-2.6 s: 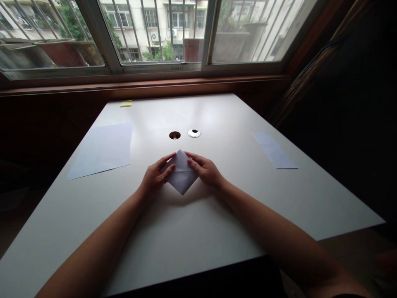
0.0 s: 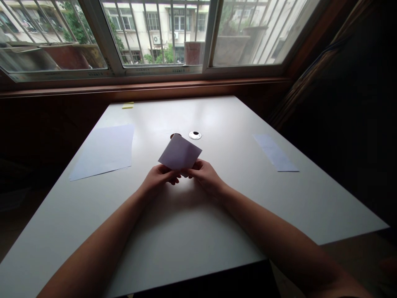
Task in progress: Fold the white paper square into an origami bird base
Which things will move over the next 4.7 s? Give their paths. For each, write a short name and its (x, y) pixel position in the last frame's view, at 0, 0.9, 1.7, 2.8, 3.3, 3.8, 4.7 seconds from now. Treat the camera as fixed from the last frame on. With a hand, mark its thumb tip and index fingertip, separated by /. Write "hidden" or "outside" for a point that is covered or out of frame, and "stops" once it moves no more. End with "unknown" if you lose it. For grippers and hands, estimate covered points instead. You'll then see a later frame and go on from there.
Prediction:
folded white paper square: (180, 154) (182, 155) (176, 154) (182, 152) (178, 156) (174, 160) (175, 165)
left hand: (180, 171)/(179, 173) (166, 160)/(166, 164) (172, 164)/(169, 170) (169, 162)/(153, 145) (179, 176)/(184, 173) (174, 173)/(177, 170) (175, 179)/(181, 178)
right hand: (184, 171)/(184, 170) (183, 173)/(184, 172) (179, 178)/(179, 181) (186, 165)/(188, 171) (185, 169)/(190, 174) (190, 163)/(191, 167) (191, 171)/(184, 168)

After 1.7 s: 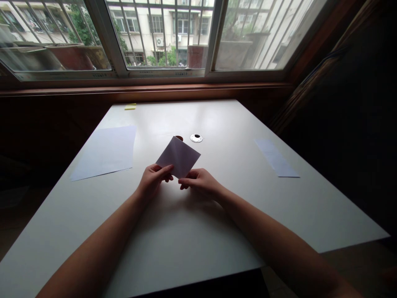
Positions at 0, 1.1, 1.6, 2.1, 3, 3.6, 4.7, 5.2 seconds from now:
folded white paper square: (178, 157) (183, 156) (180, 160) (176, 163) (177, 169) (178, 163) (180, 174) (180, 169)
left hand: (173, 167)/(170, 173) (171, 165)/(155, 148) (180, 179)/(185, 177) (175, 176)/(179, 174) (177, 183)/(182, 182) (172, 179)/(177, 178) (177, 182)/(185, 178) (175, 177)/(184, 171)
right hand: (180, 181)/(180, 184) (188, 169)/(189, 175) (187, 172)/(191, 178) (192, 167)/(193, 171) (193, 174)/(185, 171) (203, 163)/(198, 161) (192, 175)/(184, 172) (189, 179)/(181, 174)

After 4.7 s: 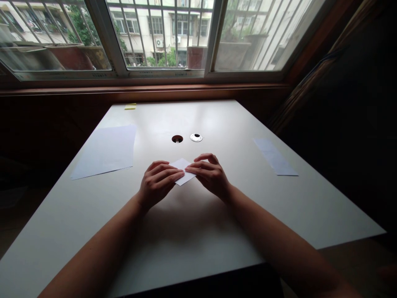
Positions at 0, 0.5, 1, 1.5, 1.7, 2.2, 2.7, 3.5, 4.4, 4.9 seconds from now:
folded white paper square: (181, 171) (181, 167) (185, 170) (186, 172) (184, 178) (187, 184) (188, 173) (186, 169) (189, 164) (187, 162)
left hand: (178, 179)/(186, 175) (176, 175)/(185, 169) (173, 172)/(178, 167) (171, 167)/(171, 168) (172, 166)/(172, 167) (175, 167)/(174, 173) (182, 177)/(183, 175) (182, 173)/(175, 155) (179, 172)/(173, 153) (178, 169)/(168, 150)
right hand: (192, 172)/(185, 170) (190, 176)/(182, 172) (193, 177)/(187, 177) (198, 163)/(198, 166) (192, 167)/(197, 171) (192, 168)/(194, 172) (196, 161)/(197, 165) (192, 168)/(189, 164) (196, 161)/(194, 158) (197, 158)/(200, 150)

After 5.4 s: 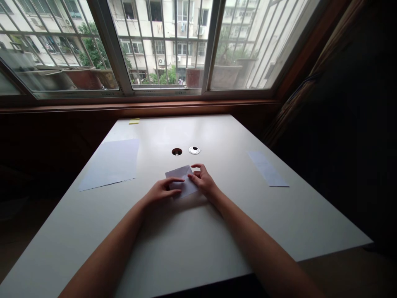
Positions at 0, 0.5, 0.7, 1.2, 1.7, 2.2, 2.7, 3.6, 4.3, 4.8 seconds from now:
folded white paper square: (182, 181) (177, 178) (178, 178) (180, 183) (181, 185) (180, 198) (174, 183) (175, 184) (174, 177) (177, 171)
left hand: (181, 191)/(183, 182) (179, 186)/(180, 175) (176, 181)/(174, 168) (172, 178)/(172, 170) (176, 183)/(174, 170) (178, 186)/(178, 187) (169, 174)/(170, 174) (163, 172)/(164, 171) (166, 173)/(163, 169) (166, 172)/(169, 172)
right hand: (189, 175)/(192, 168) (190, 177)/(191, 165) (190, 177)/(188, 170) (190, 178)/(186, 170) (190, 178)/(187, 174) (185, 186)/(183, 185) (184, 187)/(183, 187) (185, 187)/(187, 190) (184, 188)/(187, 190) (185, 183)/(187, 186)

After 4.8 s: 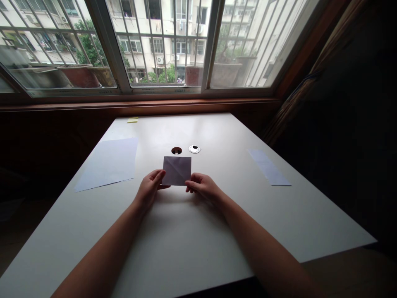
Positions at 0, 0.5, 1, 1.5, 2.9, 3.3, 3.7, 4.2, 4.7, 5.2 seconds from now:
folded white paper square: (177, 171) (176, 169) (176, 172) (180, 176) (176, 176) (185, 184) (184, 179) (179, 173) (179, 176) (181, 177)
left hand: (165, 171)/(168, 172) (167, 174)/(167, 177) (164, 172)/(163, 165) (166, 174)/(163, 162) (168, 176)/(170, 169) (176, 184)/(169, 164) (175, 184)/(176, 183) (170, 179)/(171, 176) (177, 185)/(172, 167) (174, 181)/(173, 169)
right hand: (186, 183)/(188, 185) (187, 181)/(188, 185) (198, 168)/(197, 164) (190, 177)/(191, 164) (188, 181)/(185, 172) (192, 176)/(192, 171) (191, 179)/(192, 166) (192, 176)/(195, 167) (190, 177)/(190, 166) (189, 178)/(190, 166)

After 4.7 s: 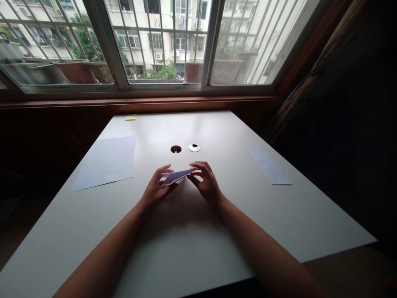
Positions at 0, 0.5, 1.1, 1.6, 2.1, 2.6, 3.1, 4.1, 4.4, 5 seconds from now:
folded white paper square: (179, 175) (181, 176) (176, 174) (173, 169) (176, 170) (178, 172) (178, 172) (177, 171) (176, 178) (184, 198)
left hand: (176, 185)/(171, 167) (173, 181)/(172, 168) (165, 174)/(167, 173) (163, 173)/(164, 171) (166, 173)/(161, 161) (168, 175)/(162, 160) (170, 176)/(161, 159) (170, 179)/(163, 159) (167, 175)/(163, 161) (179, 190)/(179, 190)
right hand: (190, 177)/(190, 165) (189, 177)/(190, 165) (195, 173)/(195, 159) (189, 179)/(189, 163) (185, 185)/(185, 166) (189, 182)/(183, 170) (194, 173)/(187, 165) (188, 178)/(182, 175) (188, 181)/(182, 178) (185, 185)/(185, 184)

